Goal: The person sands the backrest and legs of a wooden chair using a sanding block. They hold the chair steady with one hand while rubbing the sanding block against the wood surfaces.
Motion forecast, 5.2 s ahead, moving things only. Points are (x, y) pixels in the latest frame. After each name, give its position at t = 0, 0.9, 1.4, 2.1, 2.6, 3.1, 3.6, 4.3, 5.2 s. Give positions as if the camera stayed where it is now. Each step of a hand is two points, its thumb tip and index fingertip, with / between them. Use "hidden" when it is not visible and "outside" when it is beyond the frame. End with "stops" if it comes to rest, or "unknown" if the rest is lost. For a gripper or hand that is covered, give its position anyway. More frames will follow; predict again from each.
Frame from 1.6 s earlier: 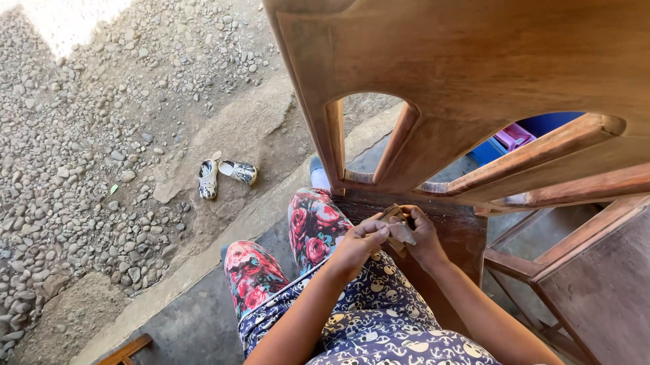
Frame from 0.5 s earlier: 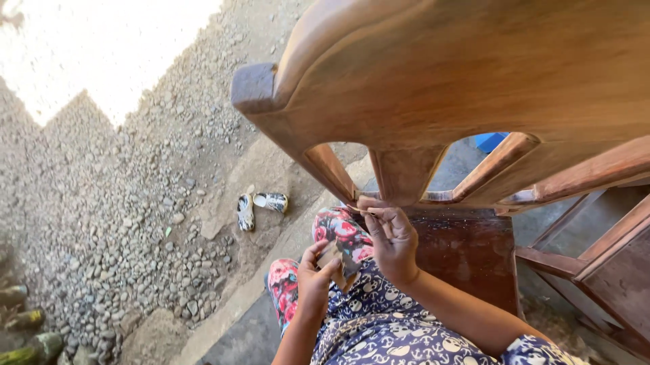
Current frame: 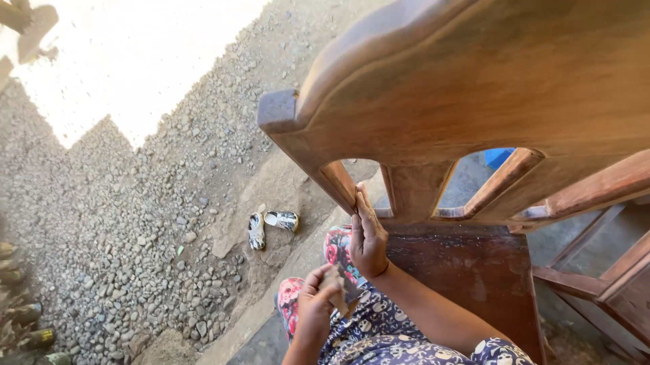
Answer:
larger worn sandpaper sheet: (342, 289) (319, 95) (315, 96) (304, 90) (297, 93) (300, 92) (295, 94) (313, 94) (313, 87)
left hand: (335, 288)/(330, 264) (297, 68)/(316, 81) (287, 64)/(308, 83) (281, 67)/(301, 77) (279, 71)/(291, 83) (281, 71)/(296, 80) (277, 72)/(292, 84) (287, 69)/(305, 80) (283, 64)/(306, 72)
right hand: (355, 217)/(357, 195) (344, 230)/(358, 188) (344, 220)/(351, 174) (344, 225)/(367, 185) (344, 226)/(370, 198) (334, 234)/(364, 194) (315, 221)/(349, 172) (311, 226)/(351, 179) (312, 209)/(348, 166)

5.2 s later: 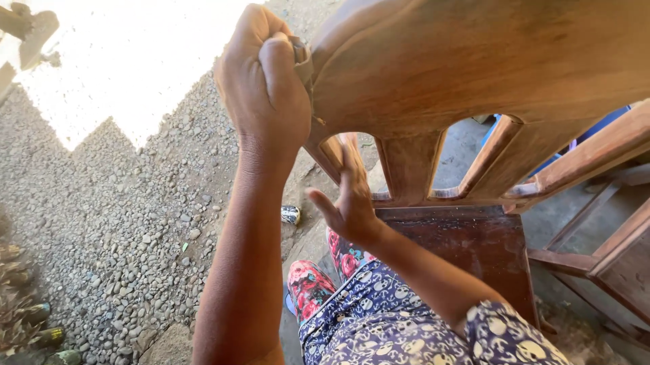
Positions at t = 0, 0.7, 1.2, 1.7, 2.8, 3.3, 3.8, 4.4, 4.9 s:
larger worn sandpaper sheet: (304, 66) (302, 72) (304, 64) (301, 62) (298, 66) (300, 71) (288, 75) (302, 82) (309, 82)
small folded sandpaper piece: hidden hidden (353, 177) (327, 144) hidden hidden hidden hidden (327, 166)
left hand: (274, 45)/(296, 53) (271, 50)/(292, 59) (272, 48)/(296, 47) (263, 47)/(289, 44) (272, 46)/(293, 48) (277, 49)/(289, 58) (262, 51)/(274, 73) (269, 60)/(292, 74) (272, 69)/(296, 70)
right hand: (312, 192)/(345, 149) (318, 193)/(345, 151) (351, 188)/(351, 171) (320, 164)/(318, 113) (341, 198)/(361, 168) (343, 214)/(367, 181) (344, 218)/(366, 185) (319, 203)/(352, 175) (307, 193)/(339, 156)

